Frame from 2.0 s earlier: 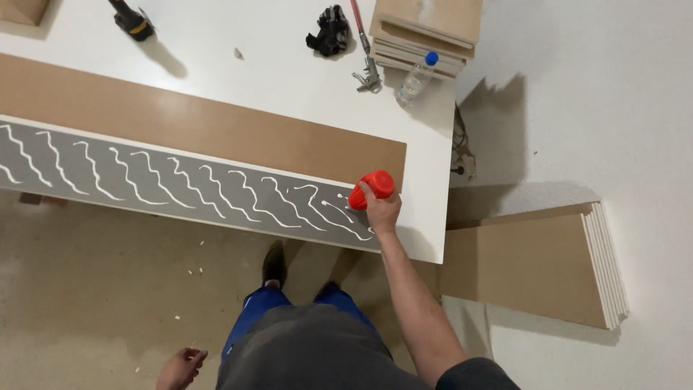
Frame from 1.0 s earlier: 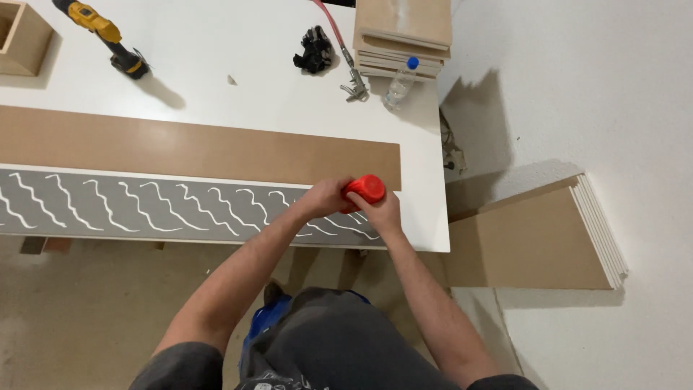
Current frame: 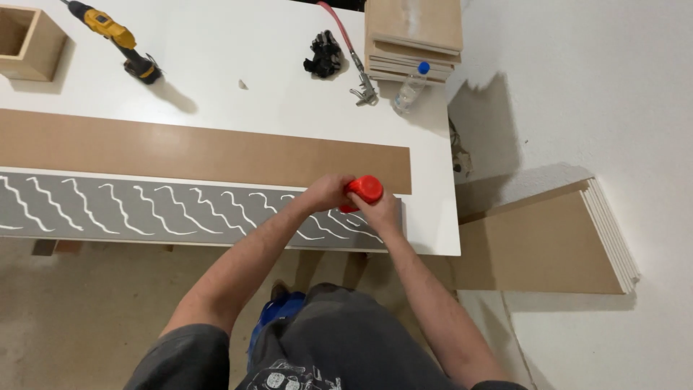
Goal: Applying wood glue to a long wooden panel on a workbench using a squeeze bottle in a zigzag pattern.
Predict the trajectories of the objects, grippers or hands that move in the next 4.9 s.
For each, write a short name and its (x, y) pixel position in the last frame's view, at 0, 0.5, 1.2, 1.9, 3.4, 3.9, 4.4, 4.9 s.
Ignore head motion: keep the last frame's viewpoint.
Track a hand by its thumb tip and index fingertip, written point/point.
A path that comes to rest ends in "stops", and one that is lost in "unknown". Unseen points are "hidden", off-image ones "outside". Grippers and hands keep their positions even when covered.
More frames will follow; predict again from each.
red squeeze glue bottle: (363, 193) (344, 191) (336, 190) (312, 195) (279, 200) (229, 183) (235, 193) (210, 187)
left hand: (352, 203)/(353, 191) (336, 198)/(335, 190) (325, 201)/(329, 188) (304, 203)/(303, 195) (270, 207)/(272, 197) (219, 192)/(223, 182) (227, 200)/(231, 190) (198, 191)/(206, 184)
right hand: (352, 200)/(367, 190) (337, 196)/(348, 187) (325, 197)/(342, 184) (300, 199)/(314, 192) (264, 202)/(282, 193) (211, 186)/(231, 173) (219, 194)/(241, 189) (189, 189)/(215, 179)

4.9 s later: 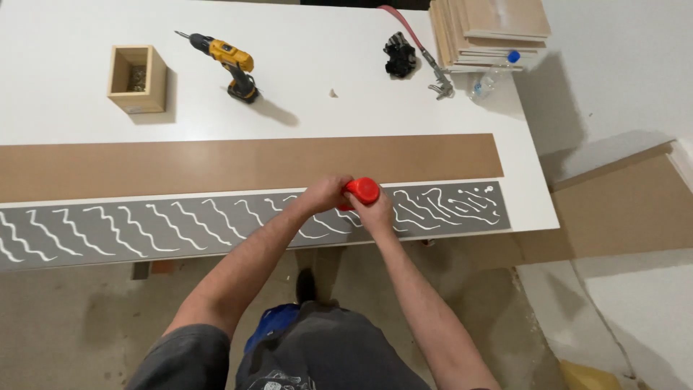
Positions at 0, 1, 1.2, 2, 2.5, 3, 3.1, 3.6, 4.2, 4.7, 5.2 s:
red squeeze glue bottle: (361, 193) (365, 209) (351, 204) (321, 203) (293, 191) (284, 200) (290, 205) (272, 202) (248, 201) (227, 199) (203, 196)
left hand: (349, 198)/(351, 191) (356, 214)/(355, 206) (341, 211)/(342, 203) (312, 207)/(313, 201) (282, 196)/(287, 189) (276, 207)/(277, 198) (284, 211)/(284, 203) (260, 211)/(264, 200) (238, 206)/(241, 199) (209, 204)/(219, 195) (196, 203)/(200, 193)
right hand: (349, 197)/(366, 185) (355, 213)/(367, 201) (340, 209)/(355, 195) (309, 206)/(325, 199) (276, 195)/(297, 187) (271, 203)/(286, 195) (278, 209)/(292, 202) (257, 209)/(276, 195) (235, 205)/(254, 199) (211, 200)/(239, 194) (185, 198)/(204, 190)

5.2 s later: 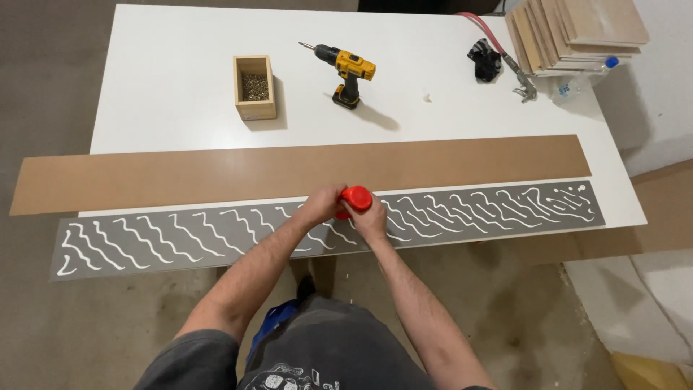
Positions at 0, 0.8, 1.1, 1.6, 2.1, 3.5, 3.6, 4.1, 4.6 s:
red squeeze glue bottle: (355, 200) (342, 206) (326, 204) (336, 216) (290, 203) (265, 213) (271, 219) (241, 206) (242, 213)
left hand: (346, 207)/(347, 198) (330, 213)/(331, 203) (320, 210)/(318, 202) (326, 223)/(328, 213) (282, 212)/(285, 201) (261, 222)/(262, 212) (266, 228)/(268, 217) (229, 214)/(240, 205) (235, 221)/(239, 211)
right hand: (345, 203)/(358, 195) (329, 212)/(345, 198) (313, 207)/(328, 199) (319, 218)/(341, 213) (273, 205)/(293, 199) (247, 214)/(269, 209) (252, 219)/(274, 215) (218, 211)/(245, 205) (223, 217)/(244, 212)

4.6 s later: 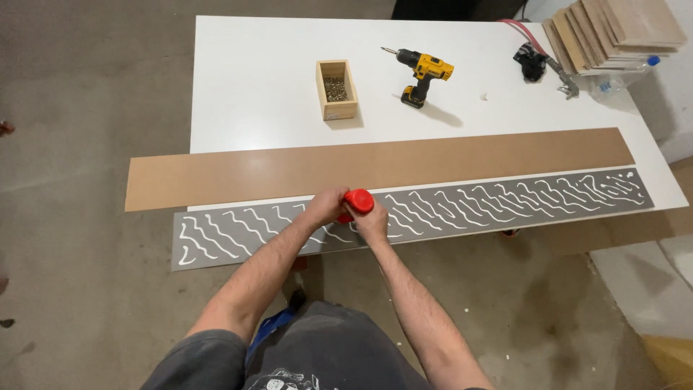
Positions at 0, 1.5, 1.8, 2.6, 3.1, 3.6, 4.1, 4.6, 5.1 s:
red squeeze glue bottle: (357, 204) (324, 219) (288, 206) (310, 227) (239, 212) (247, 221) (296, 246) (423, 345) (551, 380)
left hand: (349, 211)/(350, 202) (314, 225)/(320, 217) (274, 211)/(283, 201) (299, 235)/(303, 225) (232, 220)/(236, 209) (240, 229)/(243, 220) (207, 197)/(208, 172) (317, 333)/(318, 327) (441, 355)/(439, 351)
right hand: (345, 207)/(360, 202) (303, 219)/(325, 215) (270, 208)/(294, 204) (293, 232)/(312, 224) (217, 216)/(242, 207) (227, 225)/(247, 221) (296, 239)/(309, 244) (428, 343)/(425, 334) outside/(562, 374)

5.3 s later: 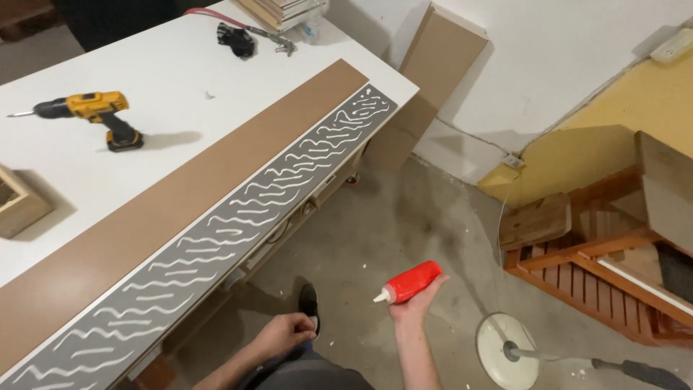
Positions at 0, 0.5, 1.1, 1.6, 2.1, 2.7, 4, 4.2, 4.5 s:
red squeeze glue bottle: (412, 283) (440, 173) (420, 85) (394, 86) (402, 81) (415, 70) (397, 84) (402, 78) (385, 68)
left hand: (313, 334)/(312, 334) (353, 211)/(350, 211) (367, 204)/(360, 209) (387, 220)/(381, 230) (383, 246)/(380, 253) (386, 293)/(384, 303) (375, 277)/(376, 284) stops
right hand: (449, 276)/(415, 275) (454, 162)/(443, 167) (414, 84)/(416, 88) (389, 85)/(391, 88) (400, 76)/(402, 76) (420, 58)/(411, 66) (392, 82)/(396, 86) (396, 78)/(400, 79) (381, 67)/(382, 70)

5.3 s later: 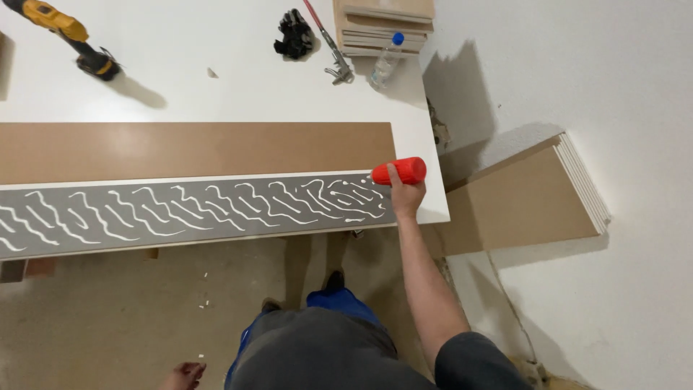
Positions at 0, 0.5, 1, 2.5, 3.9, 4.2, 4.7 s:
red squeeze glue bottle: (398, 172) (414, 177) (420, 203) (309, 171) (186, 228) (87, 244) (20, 232)
left hand: (206, 361)/(202, 368) (215, 344)/(211, 351) (220, 347)/(216, 354) (180, 389)/outside (152, 264)/(133, 218) (70, 250)/(65, 220) (41, 219)/(37, 212)
right hand: (390, 167)/(397, 171) (411, 169)/(415, 178) (412, 197)/(420, 200) (301, 167)/(310, 172) (195, 199)/(191, 221) (127, 222)/(120, 253) (89, 272)/(107, 258)

